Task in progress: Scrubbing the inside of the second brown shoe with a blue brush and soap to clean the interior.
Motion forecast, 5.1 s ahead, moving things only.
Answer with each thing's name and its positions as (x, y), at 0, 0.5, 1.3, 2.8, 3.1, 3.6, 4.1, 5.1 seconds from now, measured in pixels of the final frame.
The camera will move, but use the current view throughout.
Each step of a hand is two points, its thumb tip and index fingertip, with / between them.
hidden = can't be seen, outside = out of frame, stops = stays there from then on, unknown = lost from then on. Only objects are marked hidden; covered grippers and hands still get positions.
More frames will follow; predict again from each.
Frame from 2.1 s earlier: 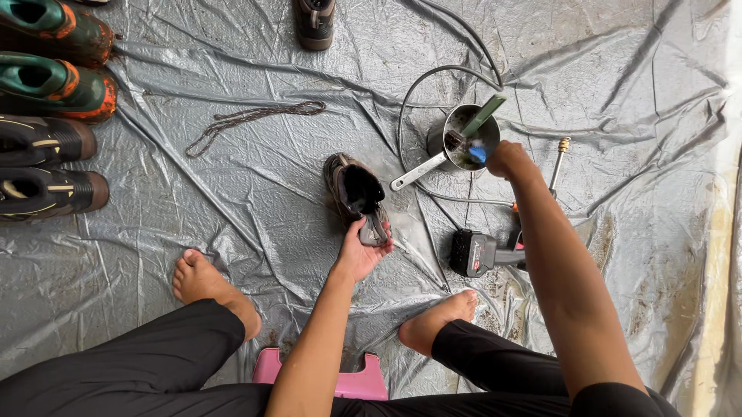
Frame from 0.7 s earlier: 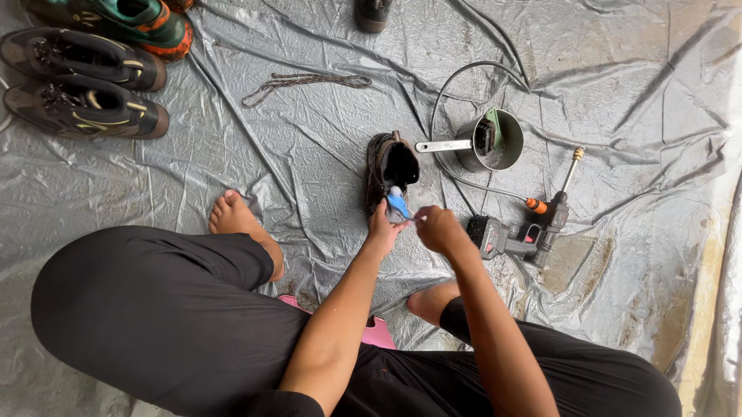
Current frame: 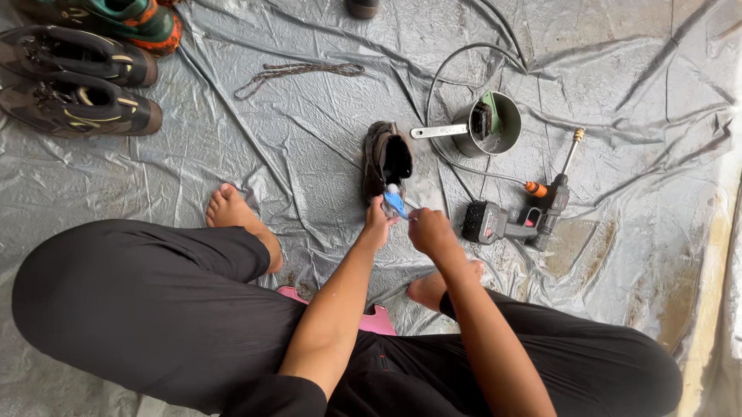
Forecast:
blue brush: (397, 204) (397, 191) (399, 186) (394, 201) (396, 198) (399, 199) (400, 186) (473, 169)
left hand: (381, 192)/(385, 196) (384, 184)/(390, 193) (397, 198)/(400, 199) (387, 192)/(393, 197) (375, 177)/(397, 182) (374, 184)/(398, 187) (387, 188)/(390, 191) (404, 191)/(399, 194)
right hand: (410, 224)/(407, 224) (409, 211)/(406, 212) (415, 212)/(413, 214) (400, 223)/(398, 228) (405, 229)/(402, 228) (409, 217)/(409, 225) (417, 213)/(417, 212) (486, 195)/(482, 193)

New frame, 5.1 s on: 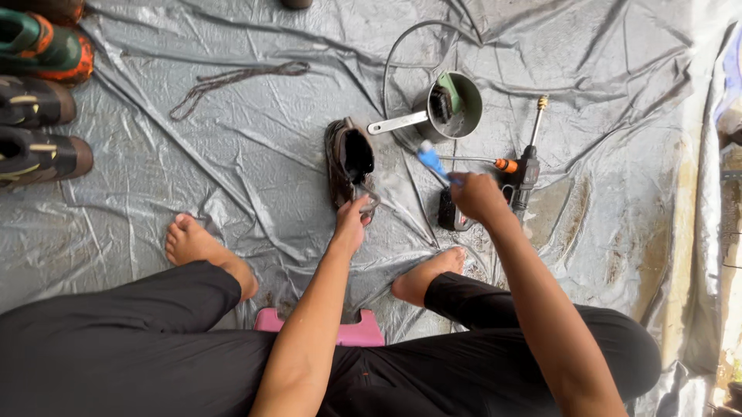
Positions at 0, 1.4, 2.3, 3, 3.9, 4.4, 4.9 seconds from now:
blue brush: (432, 163) (373, 208) (350, 193) (350, 197) (366, 211) (358, 204) (362, 205)
left hand: (367, 193)/(364, 196) (361, 204)/(361, 198) stops
right hand: (449, 190)/(445, 187) (396, 230)/(390, 224) (370, 217)/(366, 214) (366, 212)/(364, 213) (385, 233)/(381, 234) (381, 225)/(377, 225) (383, 226)/(383, 227)

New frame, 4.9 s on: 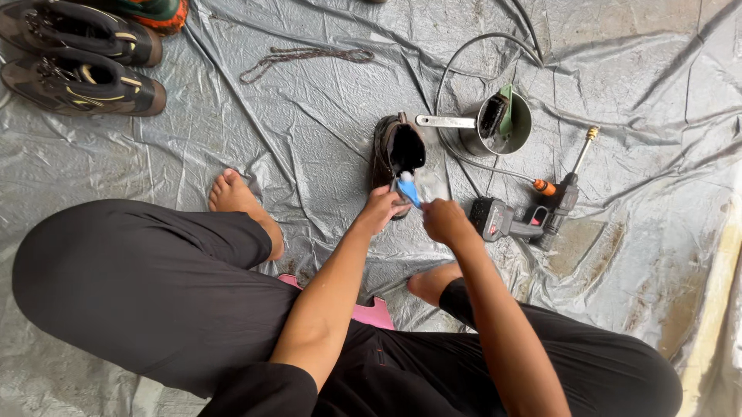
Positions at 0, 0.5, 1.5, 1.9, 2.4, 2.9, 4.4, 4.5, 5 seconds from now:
blue brush: (409, 191) (405, 189) (408, 191) (415, 195) (419, 191) (435, 186) (404, 160) (402, 166) (401, 135)
left hand: (403, 197)/(404, 185) (391, 183)/(401, 184) (390, 173)/(402, 176) (398, 177)/(400, 180) (400, 177)/(403, 180) (400, 178)/(403, 181) (396, 134)/(386, 131) (390, 137)/(389, 132) (388, 142)/(389, 151)
right hand: (426, 214)/(424, 217) (413, 218)/(407, 218) (419, 223)/(414, 217) (424, 227)/(422, 230) (431, 224)/(423, 228) (443, 216)/(439, 217) (412, 188)/(408, 182) (409, 198)/(405, 189) (401, 166)/(399, 155)

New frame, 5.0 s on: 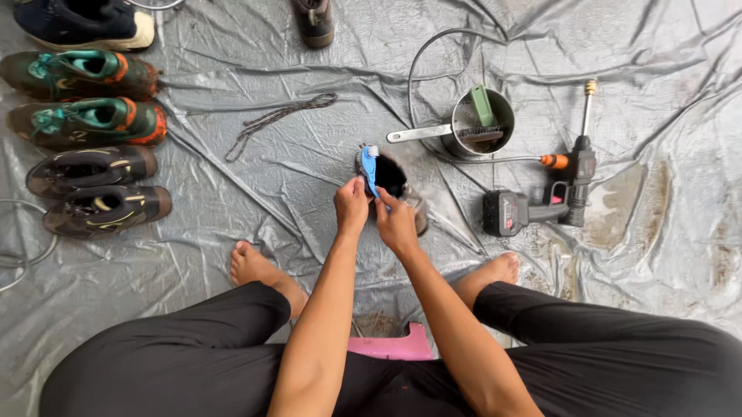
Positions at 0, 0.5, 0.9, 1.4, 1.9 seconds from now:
blue brush: (370, 170) (375, 186) (371, 179) (375, 185) (408, 177)
right hand: (378, 200)/(375, 189) (393, 216)/(388, 206) (390, 205)/(386, 197) (395, 212)/(387, 201) (442, 199)/(435, 192)

